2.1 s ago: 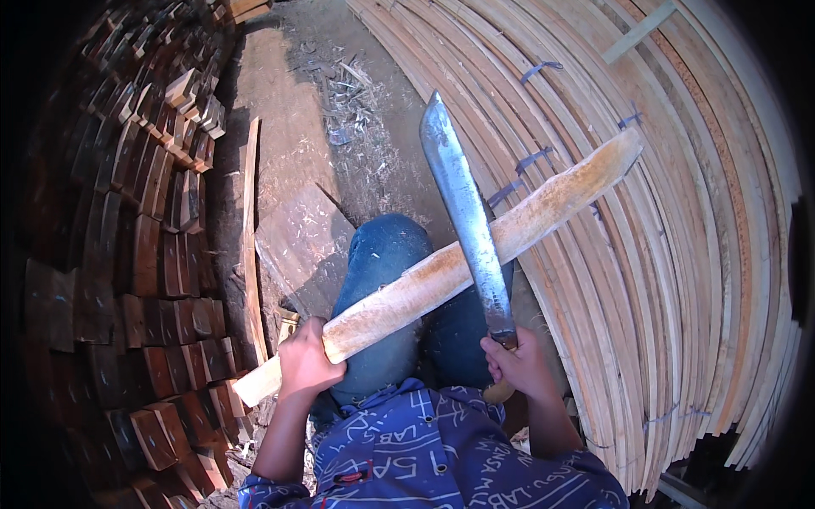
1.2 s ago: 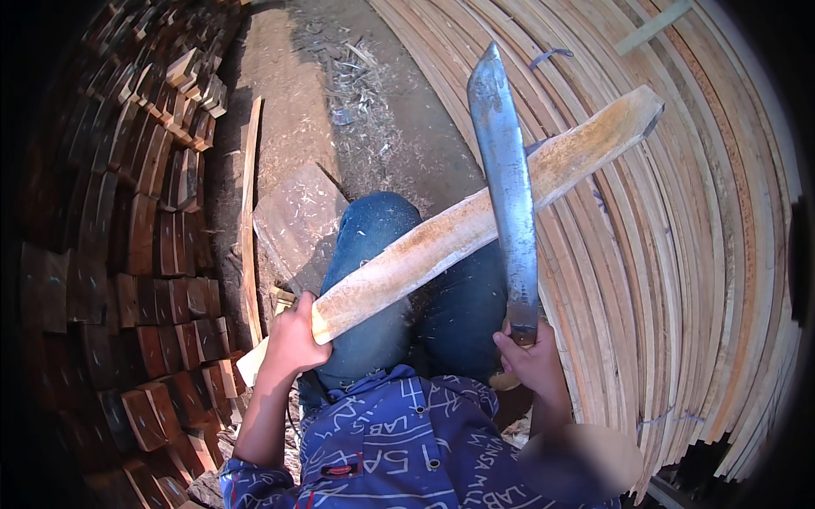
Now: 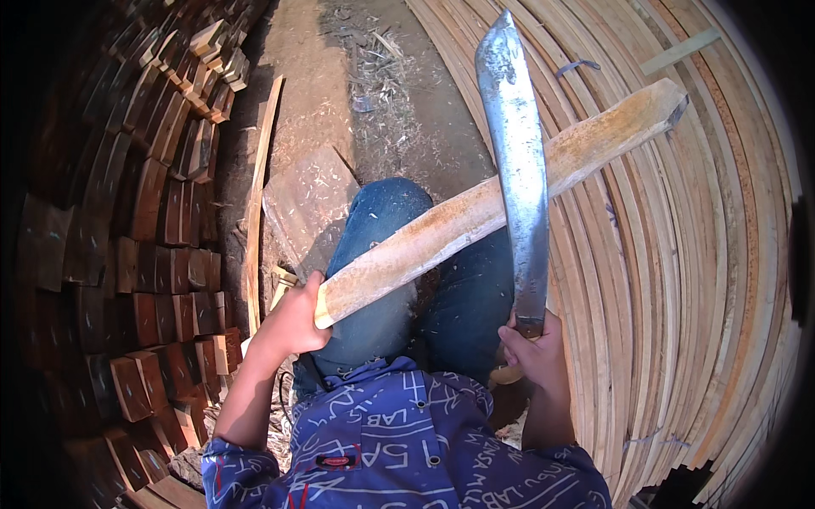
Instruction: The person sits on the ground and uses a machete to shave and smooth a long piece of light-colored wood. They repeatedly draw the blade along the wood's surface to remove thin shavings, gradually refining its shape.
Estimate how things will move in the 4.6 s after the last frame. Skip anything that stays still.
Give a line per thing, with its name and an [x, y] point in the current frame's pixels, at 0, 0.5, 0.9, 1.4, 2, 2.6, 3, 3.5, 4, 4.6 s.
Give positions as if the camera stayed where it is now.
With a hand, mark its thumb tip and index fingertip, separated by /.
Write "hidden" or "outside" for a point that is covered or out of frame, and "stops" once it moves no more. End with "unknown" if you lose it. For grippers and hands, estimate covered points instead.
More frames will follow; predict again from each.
steel machete with wooden handle: [527, 188] [566, 188] [513, 194] [548, 191] [548, 199] [591, 177] [614, 139] [584, 133] [622, 169] [567, 178]
right hand: [500, 328]/[511, 328] [504, 322]/[516, 319] [494, 336]/[504, 333] [503, 331]/[514, 330] [498, 338]/[507, 334] [538, 286]/[542, 299] [563, 241]/[570, 259] [542, 246]/[552, 265] [557, 271]/[563, 288] [548, 288]/[557, 303]

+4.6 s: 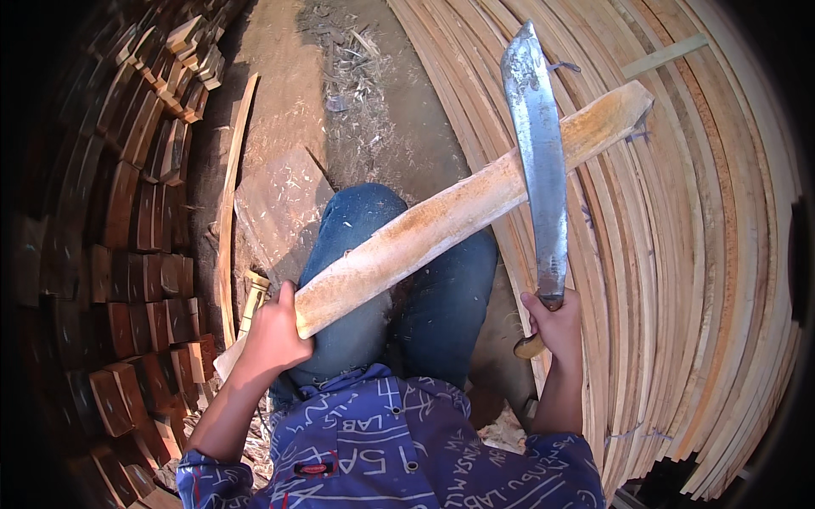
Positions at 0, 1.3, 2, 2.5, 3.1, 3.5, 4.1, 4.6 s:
steel machete with wooden handle: [545, 181] [465, 183] [553, 178] [481, 206] [462, 205] [455, 215] [539, 189] [518, 195]
long light-colored piece of wood: [441, 223] [440, 220] [441, 224] [435, 228] [428, 229] [424, 236] [434, 228] [436, 225]
right hand: [524, 291]/[533, 306] [484, 304]/[493, 313] [502, 304]/[508, 316] [482, 323]/[489, 330] [474, 323]/[485, 332] [473, 324]/[482, 333] [486, 321]/[494, 330] [477, 323]/[486, 333]

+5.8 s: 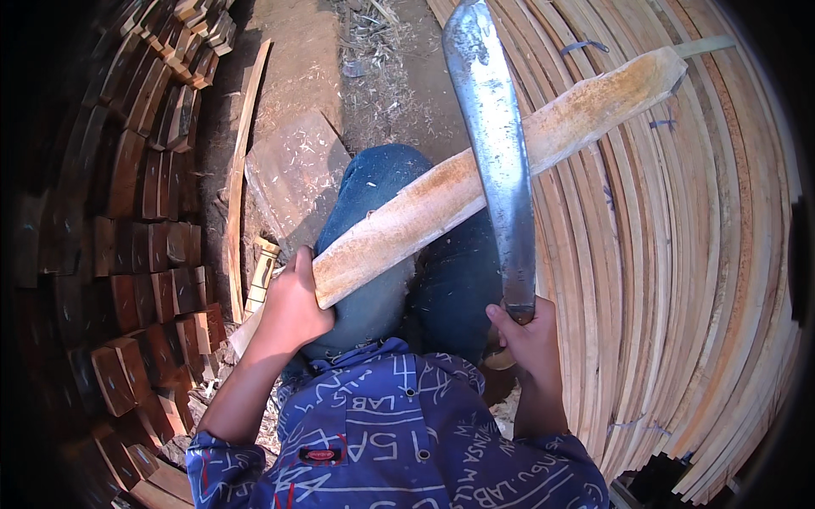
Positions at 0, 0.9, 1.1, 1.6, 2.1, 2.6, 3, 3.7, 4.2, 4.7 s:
steel machete with wooden handle: [506, 171] [490, 169] [548, 163] [504, 171] [469, 190] [413, 217] [466, 192] [462, 179] [490, 171] [521, 168]
long light-colored piece of wood: [458, 187] [453, 189] [462, 192] [461, 194] [452, 207] [463, 202] [449, 209] [460, 188] stops
right hand: [487, 308]/[493, 314] [485, 302]/[493, 308] [499, 290]/[507, 300] [487, 299]/[498, 308] [481, 312]/[492, 320] [463, 326]/[471, 320] [470, 317]/[481, 318] [478, 308]/[486, 309] [477, 304]/[481, 303] [476, 306]/[483, 314]

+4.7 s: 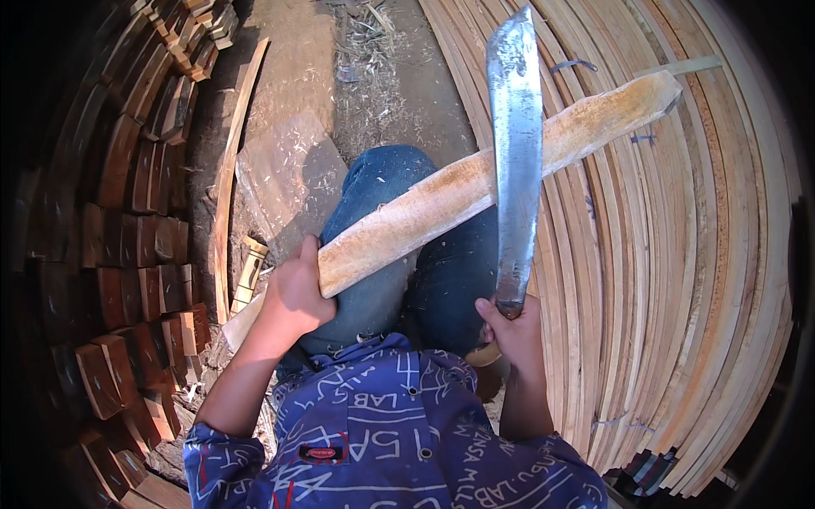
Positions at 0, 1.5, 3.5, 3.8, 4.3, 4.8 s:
steel machete with wooden handle: [518, 176] [511, 108] [572, 72] [413, 141] [585, 91] [508, 96]
long light-colored piece of wood: [458, 191] [446, 177] [455, 159] [450, 144] [449, 153] [436, 142]
left hand: [322, 290]/[314, 253] [309, 289]/[297, 266] [305, 304]/[318, 261] [300, 309]/[313, 269] [298, 299]/[318, 250] [303, 296]/[304, 248]
right hand: [475, 303]/[481, 311] [564, 200]/[575, 207] [598, 184]/[601, 190] [510, 186]/[523, 184] [614, 200]/[617, 202] [576, 168]/[583, 168]

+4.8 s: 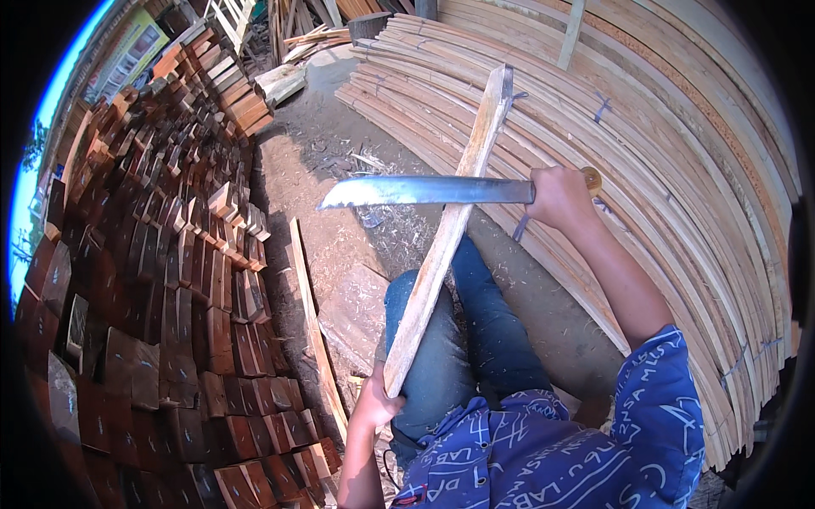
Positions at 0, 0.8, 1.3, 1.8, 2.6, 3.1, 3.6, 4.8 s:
steel machete with wooden handle: [458, 190] [585, 266] [522, 204] [438, 205] [383, 251] [430, 252] [463, 262] [458, 280]
long light-colored piece of wood: [442, 249] [393, 248] [384, 328] [390, 316] [431, 290] [441, 297] [461, 309] [469, 324]
left hand: [400, 397]/[389, 364] [368, 412]/[356, 388] [379, 418]/[339, 413] [393, 398]/[353, 390] [398, 413]/[382, 409] [400, 432]/[391, 407] [411, 434]/[390, 407] [411, 438]/[403, 429]
right hand: [536, 200]/[543, 195] [571, 313]/[577, 320] [526, 285]/[539, 290] [466, 302]/[480, 310] [456, 323]/[472, 324] [476, 346]/[485, 345] [491, 347]/[505, 346] [499, 364]/[506, 360]

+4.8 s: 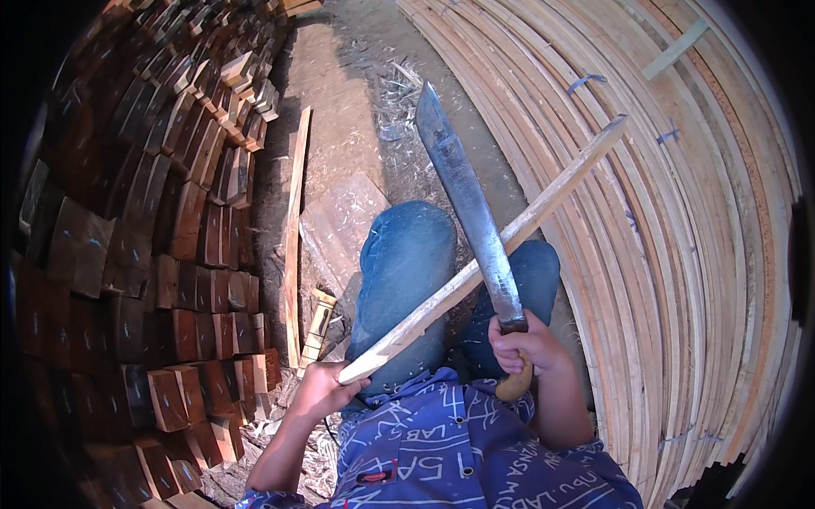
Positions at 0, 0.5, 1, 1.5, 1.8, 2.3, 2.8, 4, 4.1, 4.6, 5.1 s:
steel machete with wooden handle: [481, 232] [503, 214] [551, 200] [544, 157] [488, 182] [488, 191] [472, 198] [489, 175] [549, 154] [537, 166] [442, 193]
long light-colored piece of wood: [466, 280] [467, 254] [475, 267] [475, 254] [471, 252] [473, 253] [468, 254] [474, 244] [477, 242] [476, 243] [467, 249]
left hand: [364, 384]/[358, 371] [355, 370]/[347, 343] [360, 366]/[351, 344] [372, 364]/[360, 344] [374, 359]/[362, 338] [371, 361]/[361, 333] stops
right hand: [493, 343]/[500, 341] [494, 324]/[502, 331] [513, 292]/[520, 301] [517, 273]/[532, 288] [499, 283]/[513, 293] [504, 287]/[515, 290] [494, 295]/[505, 300] [500, 287]/[510, 292] [515, 271]/[525, 283] [515, 283]/[526, 264] [492, 297]/[498, 281]

